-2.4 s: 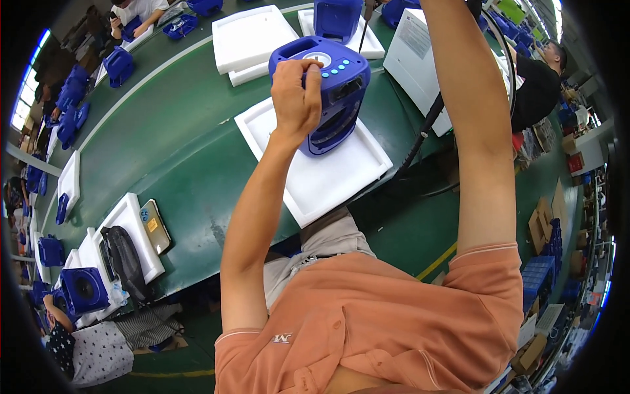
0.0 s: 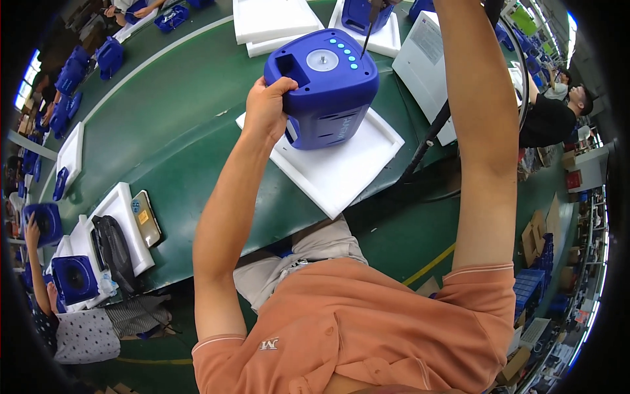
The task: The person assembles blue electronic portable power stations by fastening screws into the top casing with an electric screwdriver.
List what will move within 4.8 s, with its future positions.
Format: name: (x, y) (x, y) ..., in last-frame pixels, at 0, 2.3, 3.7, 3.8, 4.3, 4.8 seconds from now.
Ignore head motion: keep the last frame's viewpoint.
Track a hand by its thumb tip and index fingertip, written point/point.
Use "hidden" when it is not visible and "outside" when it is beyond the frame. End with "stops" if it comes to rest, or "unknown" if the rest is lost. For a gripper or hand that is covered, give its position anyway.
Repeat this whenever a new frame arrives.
blue portable power station: (323, 89) (221, 71) (237, 22) stops
electric screwdriver: (377, 10) hidden hidden hidden outside outside
left hand: (296, 81)/(286, 71) (167, 70)/(173, 61) (278, 168)/(265, 144) (280, 166)/(268, 143) (269, 171)/(258, 149) (268, 170)/(256, 150)

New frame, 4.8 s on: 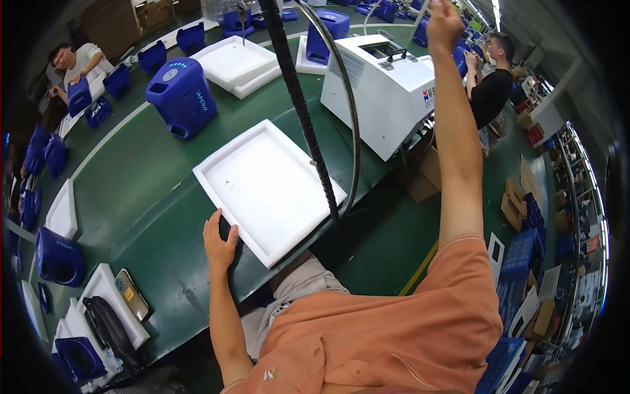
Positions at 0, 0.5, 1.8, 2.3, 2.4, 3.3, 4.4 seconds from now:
blue portable power station: (59, 258) (59, 258) (59, 258) (66, 243) (64, 260) (210, 157) (240, 154)
left hand: (233, 227)/(219, 211) (235, 226)/(221, 210) (85, 233)/(92, 235) (48, 237)/(59, 242) (48, 254)/(54, 256) (220, 148)/(219, 148) (233, 233)/(212, 205)
right hand: outside (196, 174)/(193, 169) (164, 229)/(156, 209) (172, 243)/(164, 221) (168, 250)/(158, 228) (259, 121)/(237, 125) outside

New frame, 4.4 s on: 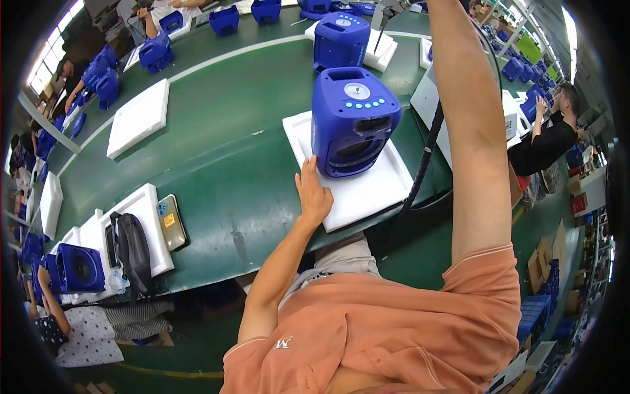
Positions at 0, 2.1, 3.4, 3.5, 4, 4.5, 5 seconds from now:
electric screwdriver: (390, 10) (361, 50) (378, 47) (372, 43) (390, 48) (381, 35) (376, 45)
left hand: (320, 189)/(311, 156) (337, 103)/(307, 93) (333, 82)/(324, 78) (330, 83)/(324, 79) (331, 91)/(322, 88) (313, 97)/(306, 97) (314, 98)/(305, 99)

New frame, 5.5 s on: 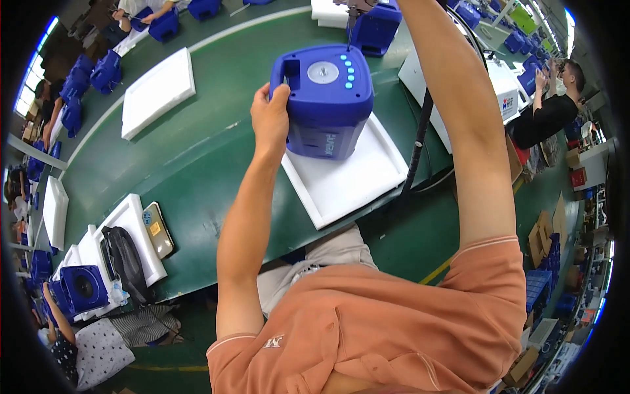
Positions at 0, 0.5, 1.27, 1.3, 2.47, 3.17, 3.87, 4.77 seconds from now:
blue portable power station: (376, 28) (376, 28) (376, 28) (376, 28) (376, 28) (376, 28) (376, 28) (353, 6)
blue portable power station: (323, 100) (317, 109) (315, 109) (314, 109) (275, 179) (254, 41) (287, 29) (287, 29)
electric screwdriver: (358, 8) (374, 17) (374, 38) (374, 39) hidden outside stops
left hand: (283, 80)/(275, 79) (278, 78)/(271, 78) (277, 80)/(271, 81) (277, 81)/(272, 81) (230, 190)/(238, 174) (204, 46)/(211, 48) (234, 109)/(224, 108) (211, 145)/(203, 140)

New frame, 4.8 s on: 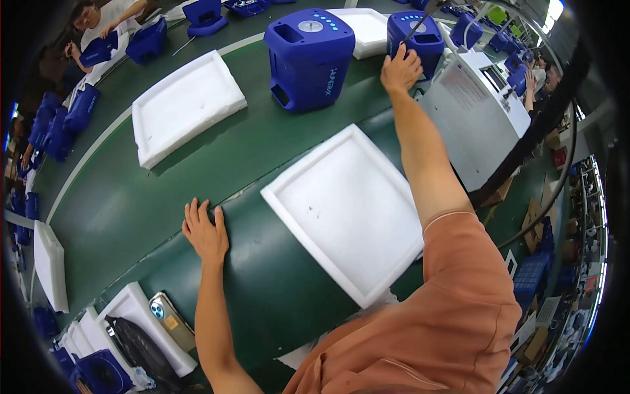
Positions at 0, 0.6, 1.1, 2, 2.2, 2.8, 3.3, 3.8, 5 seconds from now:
blue portable power station: (415, 41) (421, 39) (396, 40) (396, 40) (396, 40) (396, 40) (396, 40) (396, 40) hidden
white foam tray: (364, 29) (364, 29) (355, 29) (336, 4) outside outside (255, 7) (185, 90) (213, 106)
left hand: (216, 210)/(204, 203) (214, 218)/(204, 208) (205, 228)/(195, 218) (207, 230)/(196, 219) (202, 233)/(191, 222) (196, 233)/(187, 222) (191, 238)/(178, 228) (190, 235)/(179, 226) (77, 274)/(81, 277)
right hand: (384, 56)/(399, 42) (425, 33)/(429, 27) (356, 55)/(371, 36) (350, 10)/(346, 13) (350, 7)/(350, 8) (366, 7)/(363, 12) outside (219, 95)/(224, 88) (275, 227)/(274, 204)

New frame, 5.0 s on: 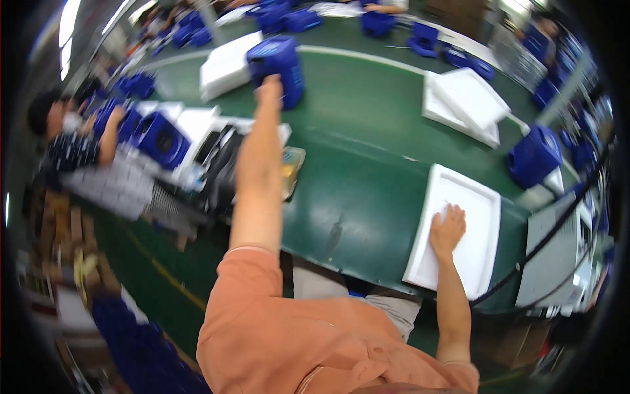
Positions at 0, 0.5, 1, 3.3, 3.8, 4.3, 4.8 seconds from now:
blue portable power station: (276, 69) (257, 70) (453, 140) (489, 205) (486, 203) stops
electric screwdriver: (583, 150) (583, 150) hidden hidden (504, 133) (518, 137) (530, 140)
left hand: (238, 78)/(231, 84) (239, 56)/(235, 69) (411, 113)/(393, 122) (491, 199)/(466, 157) (490, 197)/(466, 153) (490, 165)/(468, 137) (487, 168)/(469, 141)
right hand: (423, 205)/(436, 191) (422, 213)/(435, 201) (484, 157)/(480, 138) unknown

